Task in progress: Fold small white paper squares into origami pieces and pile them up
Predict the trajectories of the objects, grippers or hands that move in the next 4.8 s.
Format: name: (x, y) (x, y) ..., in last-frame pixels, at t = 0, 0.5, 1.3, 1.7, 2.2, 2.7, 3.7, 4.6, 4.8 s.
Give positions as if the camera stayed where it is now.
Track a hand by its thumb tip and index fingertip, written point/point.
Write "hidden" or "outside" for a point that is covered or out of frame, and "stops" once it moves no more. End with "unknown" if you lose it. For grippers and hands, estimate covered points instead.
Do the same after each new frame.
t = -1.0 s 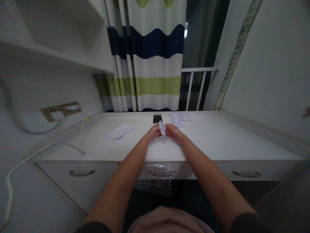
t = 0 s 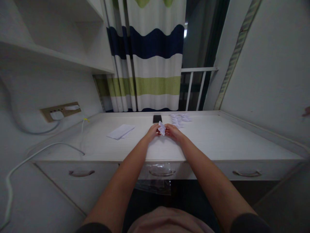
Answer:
white origami paper boat: (162, 129) (161, 129) (163, 131) (162, 131) (162, 131) (163, 129) (160, 126) (181, 113) (186, 115)
left hand: (161, 127)/(161, 126) (161, 128)/(162, 127) (164, 130)/(164, 129) (162, 128)/(162, 127) (162, 127)/(162, 127) (162, 127)/(162, 127) (157, 123)/(157, 126) (177, 113)/(176, 112) (181, 115)/(182, 114)
right hand: (163, 126)/(164, 127) (163, 127)/(164, 128) (164, 128)/(165, 128) (164, 132)/(164, 128) (164, 134)/(163, 128) (165, 131)/(164, 127) (165, 124)/(166, 124) (185, 112)/(186, 112) (191, 114)/(191, 114)

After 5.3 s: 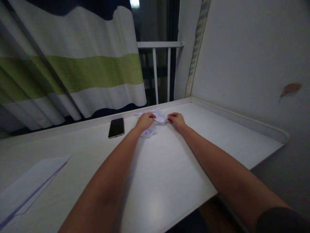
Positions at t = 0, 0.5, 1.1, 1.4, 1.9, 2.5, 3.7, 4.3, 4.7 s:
white paper sheet: (27, 186) (27, 186) (27, 186) (27, 186) (27, 186) (43, 176) (59, 159) (119, 149) (119, 151)
left hand: (154, 119)/(157, 119) (151, 119)/(154, 119) (145, 120)/(148, 120) (133, 129)/(137, 128) (114, 157)/(121, 154) (41, 174)/(35, 168) (39, 160)/(37, 157) (114, 153)/(115, 152) (112, 156)/(113, 152)
right hand: (167, 117)/(167, 116) (165, 119)/(165, 118) (169, 116)/(168, 114) (155, 124)/(152, 121) (129, 150)/(128, 152) (130, 152)/(128, 155) (129, 153)/(128, 154) (126, 151)/(133, 151) (127, 153)/(132, 146)

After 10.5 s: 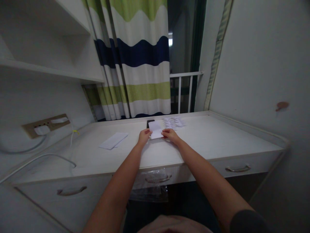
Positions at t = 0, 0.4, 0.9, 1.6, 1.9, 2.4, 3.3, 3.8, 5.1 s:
right hand: (160, 134)/(162, 133) (160, 132)/(162, 131) (160, 131)/(163, 131) (161, 129)/(164, 130) (162, 129)/(164, 129) (163, 128)/(164, 128) (160, 133)/(163, 134) (159, 134)/(162, 134) (161, 131)/(159, 129)

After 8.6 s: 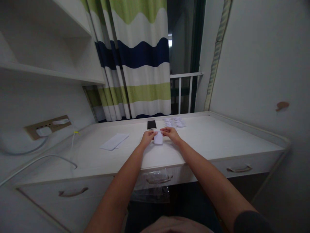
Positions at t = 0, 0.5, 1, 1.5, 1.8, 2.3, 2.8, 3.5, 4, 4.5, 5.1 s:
left hand: (159, 133)/(157, 135) (159, 132)/(157, 134) (158, 131)/(157, 134) (157, 132)/(158, 135) (157, 132)/(157, 135) (158, 133)/(157, 136) (159, 134)/(158, 136) (159, 136)/(157, 137) (159, 137)/(157, 134) (161, 135)/(157, 130) (155, 138)/(158, 131)

